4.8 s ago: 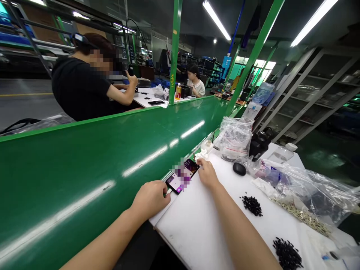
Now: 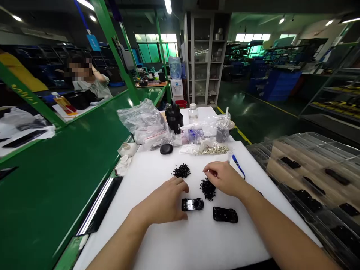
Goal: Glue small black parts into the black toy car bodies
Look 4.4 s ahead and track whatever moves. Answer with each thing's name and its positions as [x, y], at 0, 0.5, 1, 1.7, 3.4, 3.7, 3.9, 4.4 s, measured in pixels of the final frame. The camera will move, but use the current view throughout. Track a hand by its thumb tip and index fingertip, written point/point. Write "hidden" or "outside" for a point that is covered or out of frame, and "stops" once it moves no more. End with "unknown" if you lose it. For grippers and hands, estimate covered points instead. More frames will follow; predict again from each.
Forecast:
black toy car body: [192, 204] [188, 197] [181, 190] [182, 186] hidden hidden hidden hidden
black toy car body: [225, 215] [225, 215] [225, 215] [212, 219] [193, 200] [190, 195] [187, 192] [181, 187]
clear glue syringe: [228, 159] [228, 159] [228, 159] [228, 159] hidden hidden [187, 156] [189, 150]
left hand: [186, 218]/[189, 198] [182, 201]/[186, 193] [176, 196]/[179, 187] [184, 199]/[186, 189] [196, 211]/[193, 195] [191, 207]/[188, 191] [188, 202]/[187, 192] [182, 197]/[184, 189]

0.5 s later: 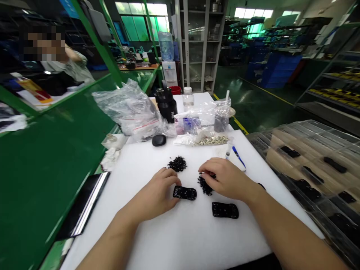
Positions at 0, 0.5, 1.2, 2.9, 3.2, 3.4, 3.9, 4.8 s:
black toy car body: [184, 193] [177, 186] [177, 182] hidden hidden hidden hidden hidden
black toy car body: [225, 210] [225, 210] [211, 216] [190, 197] [187, 192] [183, 189] [177, 184] [173, 187]
clear glue syringe: [228, 151] [228, 151] [228, 151] hidden hidden [183, 151] [184, 144] [196, 146]
left hand: [178, 198]/[182, 190] [171, 194]/[174, 183] [180, 197]/[182, 185] [193, 210]/[190, 193] [188, 206]/[185, 189] [184, 201]/[183, 189] [178, 195]/[180, 187] [183, 192]/[184, 188]

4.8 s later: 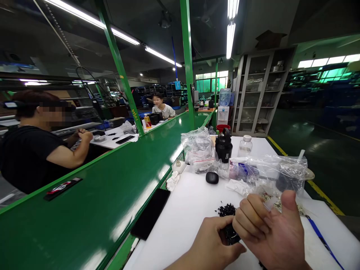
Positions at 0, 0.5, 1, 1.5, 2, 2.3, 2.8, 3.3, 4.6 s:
clear glue syringe: [270, 202] [271, 202] [270, 201] [270, 200] [269, 200] [268, 201] [268, 200] [270, 204] [255, 210]
left hand: [245, 249]/[246, 244] [244, 249]/[247, 240] [245, 250]/[251, 240] [245, 249]/[250, 243] [248, 246]/[255, 243] [250, 249]/[252, 244] [251, 257]/[250, 243] [247, 243]/[250, 234] [230, 240]/[234, 242]

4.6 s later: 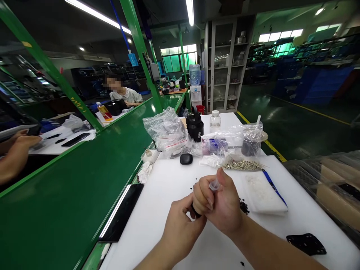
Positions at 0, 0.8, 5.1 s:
black toy car body: [195, 211] [195, 214] [224, 250]
clear glue syringe: [214, 186] [214, 188] [263, 178]
left hand: [200, 216]/[203, 217] [201, 218]/[205, 220] [223, 257]/[226, 249]
right hand: [222, 166]/[216, 204] [215, 172]/[216, 208] [241, 220]/[239, 225]

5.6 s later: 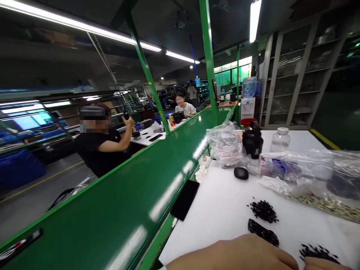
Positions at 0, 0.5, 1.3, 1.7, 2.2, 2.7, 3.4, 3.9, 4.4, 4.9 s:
black toy car body: [263, 232] [263, 232] [263, 232] [263, 232] [262, 226] stops
left hand: outside outside outside/[286, 269] outside/[293, 268] [268, 235]/[277, 233] [249, 198]/[251, 197] [264, 205]/[269, 200] [255, 203]/[263, 200] [256, 204]/[265, 206] [262, 206]/[263, 208]

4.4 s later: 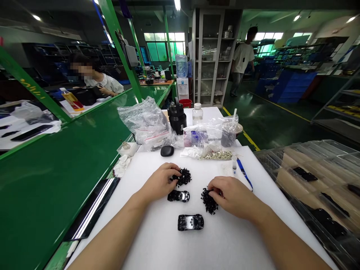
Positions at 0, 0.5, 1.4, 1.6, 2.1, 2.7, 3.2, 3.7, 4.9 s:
left hand: [175, 180]/[182, 178] [179, 179]/[181, 180] [172, 171]/[174, 173] [170, 179]/[172, 181] [171, 182]/[176, 184] [160, 169]/[162, 173] [172, 183]/[175, 185] [174, 174]/[175, 179] [141, 168]/[144, 170]

